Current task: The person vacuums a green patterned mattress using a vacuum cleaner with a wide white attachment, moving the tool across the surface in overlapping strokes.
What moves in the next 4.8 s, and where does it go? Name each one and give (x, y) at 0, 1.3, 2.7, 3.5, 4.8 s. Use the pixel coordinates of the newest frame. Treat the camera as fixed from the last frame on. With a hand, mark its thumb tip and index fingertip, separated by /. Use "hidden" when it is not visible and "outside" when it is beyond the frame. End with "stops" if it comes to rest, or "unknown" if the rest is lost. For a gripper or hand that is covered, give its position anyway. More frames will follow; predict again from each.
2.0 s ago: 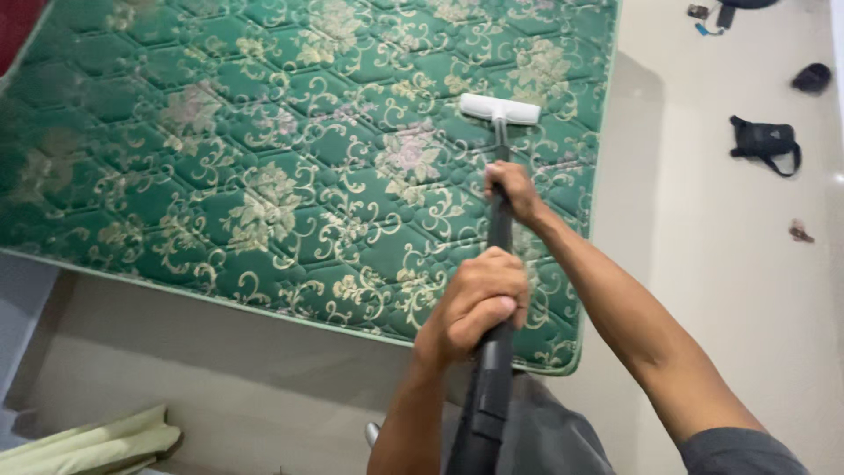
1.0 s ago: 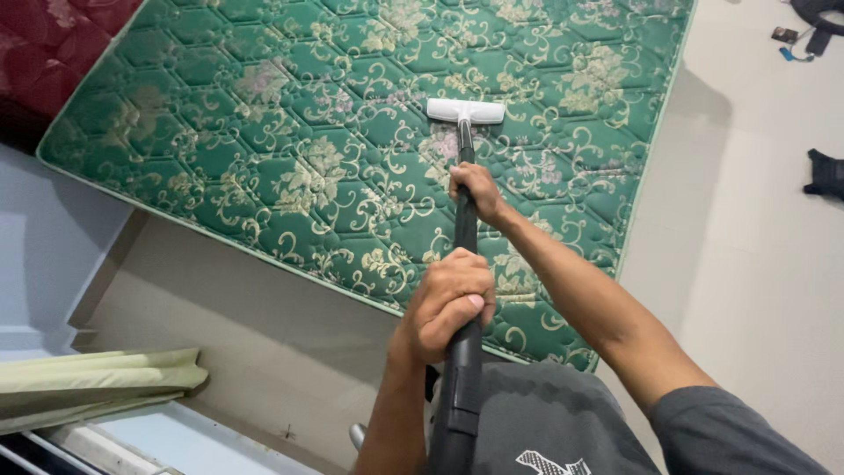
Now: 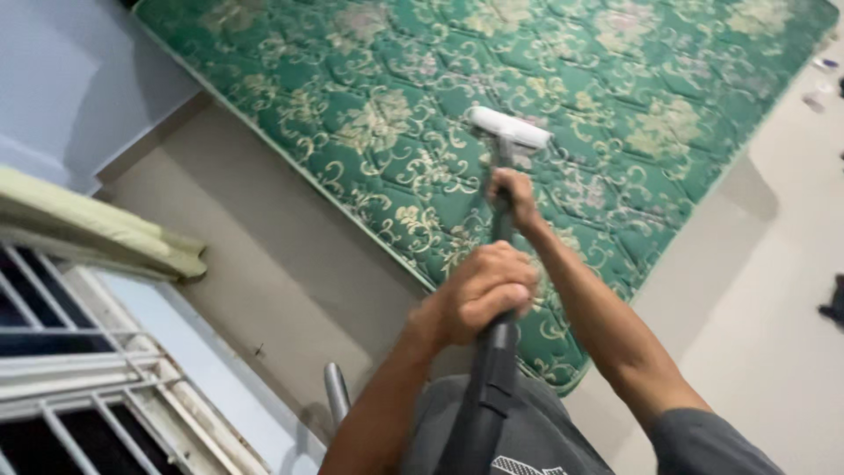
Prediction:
black vacuum wand with wide white head: (501, 227) (393, 245) (528, 239) (536, 318) (567, 386)
left hand: (518, 293)/(520, 301) (414, 328)/(419, 337) (558, 322)/(560, 331) (617, 466)/(606, 463) outside
right hand: (505, 172)/(497, 194) (384, 188)/(385, 209) (526, 178)/(515, 206) (521, 237)/(501, 262) (522, 281)/(516, 302)

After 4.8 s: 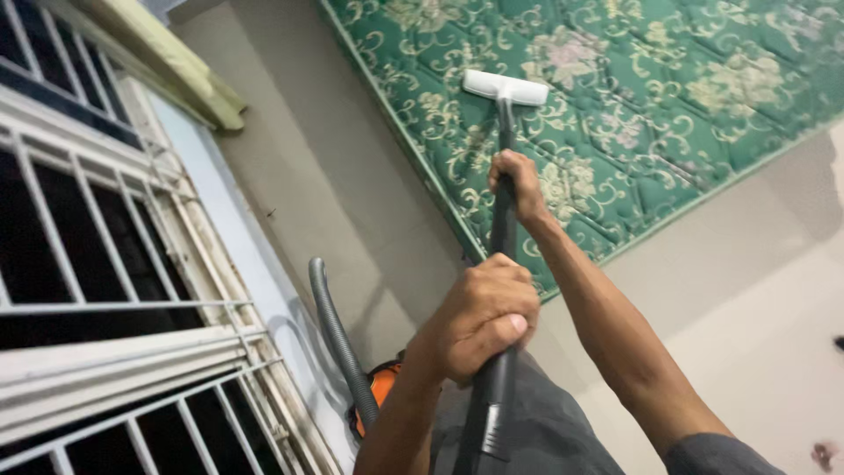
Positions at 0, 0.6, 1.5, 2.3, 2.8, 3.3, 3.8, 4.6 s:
black vacuum wand with wide white head: (504, 224) (684, 268) (799, 188) (759, 206) (720, 232) (607, 130) (748, 162) (607, 85)
left hand: (517, 333)/(514, 337) (713, 372)/(689, 375) outside (820, 244)/(787, 258) (764, 283)/(735, 296) (675, 154)/(654, 177) (815, 164)/(779, 194) (696, 90)/(671, 123)
right hand: (508, 154)/(497, 179) (700, 213)/(660, 234) (785, 145)/(753, 164) (755, 165)/(727, 185) (731, 191)/(699, 208) (594, 87)/(578, 110) (748, 134)/(717, 159) (577, 49)/(564, 81)

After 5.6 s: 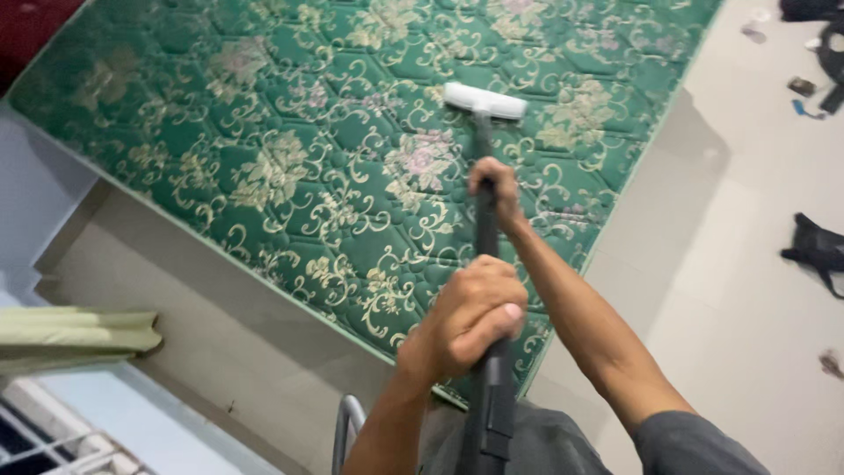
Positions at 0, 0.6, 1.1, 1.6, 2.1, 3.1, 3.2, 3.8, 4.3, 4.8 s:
black vacuum wand with wide white head: (487, 227) (407, 236) (504, 231) (379, 277) (404, 328) (584, 350) (587, 372) outside (762, 367) outside
left hand: (510, 318)/(503, 324) (402, 322)/(419, 331) (499, 313)/(507, 328) (409, 379)/(421, 386) (472, 449)/(478, 452) outside outside outside outside outside
right hand: (494, 165)/(477, 190) (392, 170)/(402, 192) (517, 157)/(505, 187) (358, 202)/(366, 229) (363, 251)/(377, 272) (528, 242)/(522, 269) (522, 264)/(518, 290) (502, 369)/(515, 377) (628, 275)/(629, 291) (687, 324)/(686, 346)

